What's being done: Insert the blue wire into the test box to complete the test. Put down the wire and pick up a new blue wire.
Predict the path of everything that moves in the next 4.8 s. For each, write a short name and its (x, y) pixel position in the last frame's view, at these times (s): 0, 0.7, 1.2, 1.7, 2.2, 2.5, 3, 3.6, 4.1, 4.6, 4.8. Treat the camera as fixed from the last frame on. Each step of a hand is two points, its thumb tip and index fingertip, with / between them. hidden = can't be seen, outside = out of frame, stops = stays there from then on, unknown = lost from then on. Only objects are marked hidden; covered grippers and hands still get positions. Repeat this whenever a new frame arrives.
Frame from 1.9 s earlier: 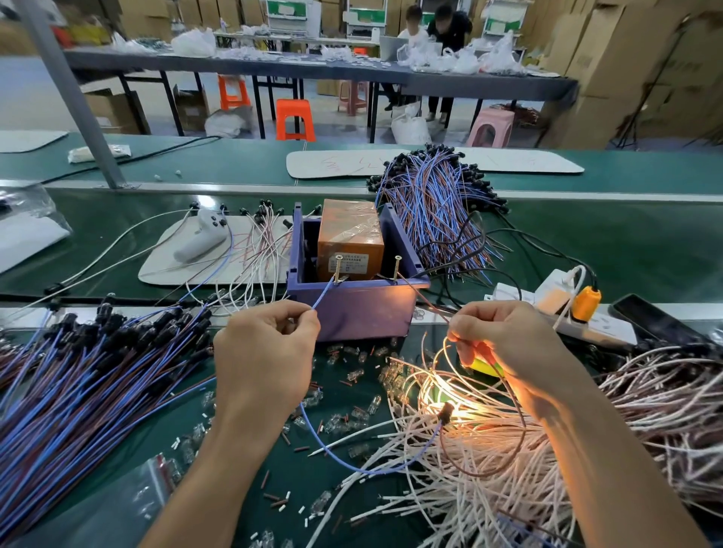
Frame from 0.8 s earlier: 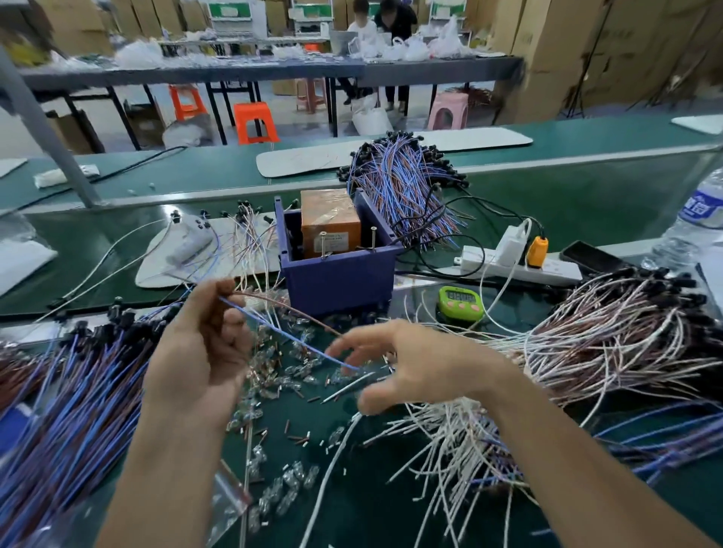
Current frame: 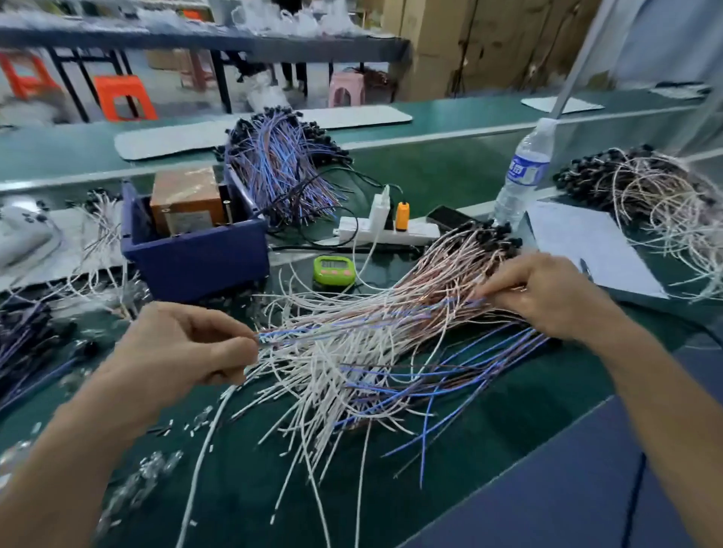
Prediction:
blue and brown wire with black lamp socket: (367, 321) (471, 366) hidden hidden hidden hidden hidden hidden hidden hidden hidden
blue and brown wire with black lamp socket: hidden hidden hidden hidden hidden hidden outside (184, 284) (213, 358) (214, 378) (239, 383)
left hand: (258, 356)/(259, 345) (405, 399)/(413, 382) (253, 316)/(272, 300) outside/(12, 361) outside outside outside (72, 347)/(68, 330) (146, 284)/(154, 288) (216, 280)/(208, 276) (193, 278)/(189, 276)
right hand: (483, 304)/(471, 296) (565, 331)/(526, 308) (285, 317)/(260, 324) (55, 369)/(21, 388) (33, 345)/outside (13, 342)/outside (37, 250)/(18, 248) (309, 175)/(290, 172) (266, 277)/(248, 267) (191, 301)/(186, 293) (197, 320)/(189, 311)

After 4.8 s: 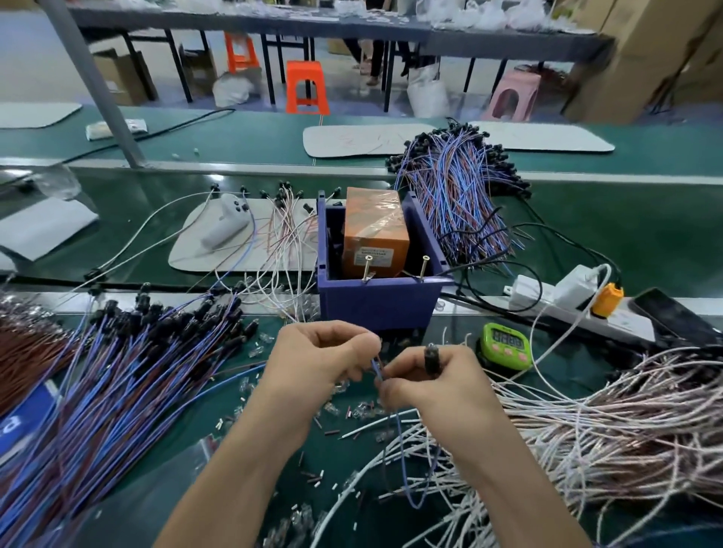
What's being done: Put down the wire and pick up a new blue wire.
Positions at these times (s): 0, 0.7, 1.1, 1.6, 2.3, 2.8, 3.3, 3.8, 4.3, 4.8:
blue and brown wire with black lamp socket: (413, 503) (361, 465) (373, 462) (382, 457) (399, 467) (403, 437) (408, 421) (410, 426) (410, 417) (416, 443)
left hand: (380, 344)/(378, 345) (385, 375)/(391, 362) (396, 350)/(402, 338) (403, 366)/(410, 374) (397, 368)/(406, 369) (353, 327)/(353, 304) (363, 315)/(377, 327) (366, 321)/(377, 329) (365, 319)/(376, 326) (387, 331)/(397, 329)
right hand: (378, 398)/(371, 383) (385, 354)/(386, 354) (403, 344)/(404, 349) (409, 349)/(393, 320) (404, 331)/(392, 339) (441, 310)/(424, 324) (443, 301)/(432, 318) (434, 302)/(422, 319) (420, 291)/(409, 310) (444, 309)/(432, 326)

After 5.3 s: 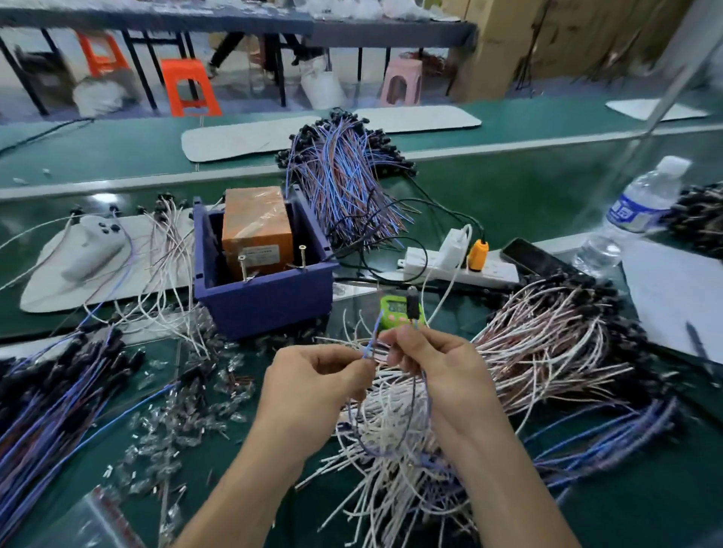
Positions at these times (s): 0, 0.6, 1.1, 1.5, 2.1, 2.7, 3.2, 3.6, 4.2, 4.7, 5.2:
blue and brown wire with black lamp socket: (382, 453) (519, 440) (552, 465) (573, 484) hidden hidden hidden hidden hidden hidden hidden
blue and brown wire with black lamp socket: hidden hidden hidden hidden hidden hidden hidden (2, 408) (146, 367) (250, 375) (265, 447)
left hand: (368, 366)/(372, 370) (428, 405)/(435, 407) (464, 456)/(477, 451) (486, 440)/(483, 427) (305, 360)/(326, 344) (18, 432)/outside (46, 436)/(12, 394) outside (124, 401)/(115, 392) (106, 415)/(107, 407) (205, 356)/(207, 356)
right hand: (397, 327)/(377, 339) (636, 353)/(611, 378) (649, 395)/(676, 454) (703, 381)/(696, 446) (323, 352)/(342, 389) (89, 411)/(38, 386) (75, 374)/(34, 372) (16, 385)/(0, 395) (248, 271)/(226, 273) (373, 270)/(347, 292) (288, 348)/(262, 351)

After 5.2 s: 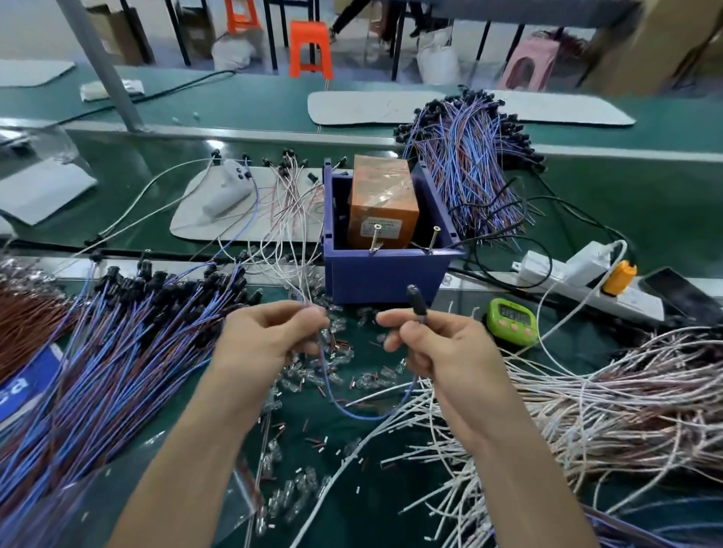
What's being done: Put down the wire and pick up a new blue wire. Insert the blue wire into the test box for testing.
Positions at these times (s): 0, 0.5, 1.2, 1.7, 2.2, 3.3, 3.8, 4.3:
blue and brown wire with black lamp socket: (366, 417) (348, 447) (355, 427) (382, 456) (384, 474) (400, 480) (419, 482) (381, 450)
left hand: (323, 314)/(324, 314) (362, 316)/(356, 313) (361, 321)/(373, 319) (358, 289)/(362, 283) (328, 291)/(330, 296) (356, 325)/(354, 326) (318, 279)/(324, 284) (389, 321)/(392, 321)
right hand: (401, 327)/(379, 324) (340, 345)/(344, 336) (358, 332)/(358, 333) (357, 356)/(361, 348) (360, 374)/(358, 367) (366, 379)/(360, 375) (375, 384)/(373, 380) (391, 339)/(394, 341)

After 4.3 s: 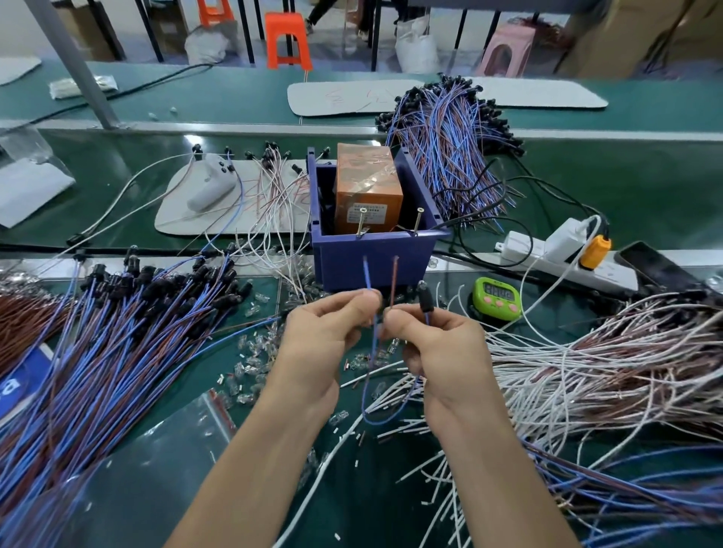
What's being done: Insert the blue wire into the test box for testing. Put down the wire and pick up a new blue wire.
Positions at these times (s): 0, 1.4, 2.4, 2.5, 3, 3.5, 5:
blue and brown wire with black lamp socket: (377, 421) (404, 375) (431, 412) (441, 425) (558, 475) (648, 496) hidden
left hand: (379, 300)/(381, 299) (357, 265)/(362, 270) (403, 295)/(409, 294) (438, 314)/(444, 315) (533, 352)/(543, 370) (537, 456)/(551, 448) (368, 330)/(390, 341)
right hand: (382, 317)/(385, 318) (412, 260)/(420, 269) (439, 284)/(445, 298) (443, 292)/(452, 302) (643, 358)/(613, 348) outside (381, 329)/(372, 339)

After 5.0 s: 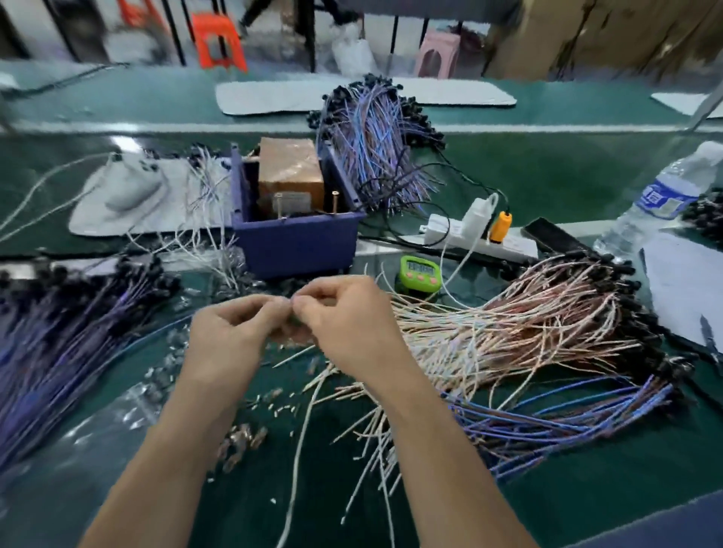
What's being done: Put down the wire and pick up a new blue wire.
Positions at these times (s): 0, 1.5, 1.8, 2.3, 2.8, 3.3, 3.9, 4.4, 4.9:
blue and brown wire with black lamp socket: hidden (130, 272) (208, 279) (254, 319) (274, 410) (299, 429) (305, 429) (297, 401) (310, 394)
left hand: (287, 306)/(303, 311) (131, 301)/(128, 286) (178, 308)/(180, 292) (93, 297)/(120, 292) (284, 299)/(275, 311) (252, 277)/(259, 289) (244, 275)/(253, 273) (300, 289)/(304, 286) (286, 294)/(293, 285)
right hand: (296, 302)/(289, 312) (174, 199)/(162, 203) (308, 188)/(278, 191) (341, 248)/(337, 264) (257, 329)/(251, 328) (279, 334)/(278, 340) (292, 329)/(286, 334) (302, 316)/(304, 316) (328, 300)/(332, 298)

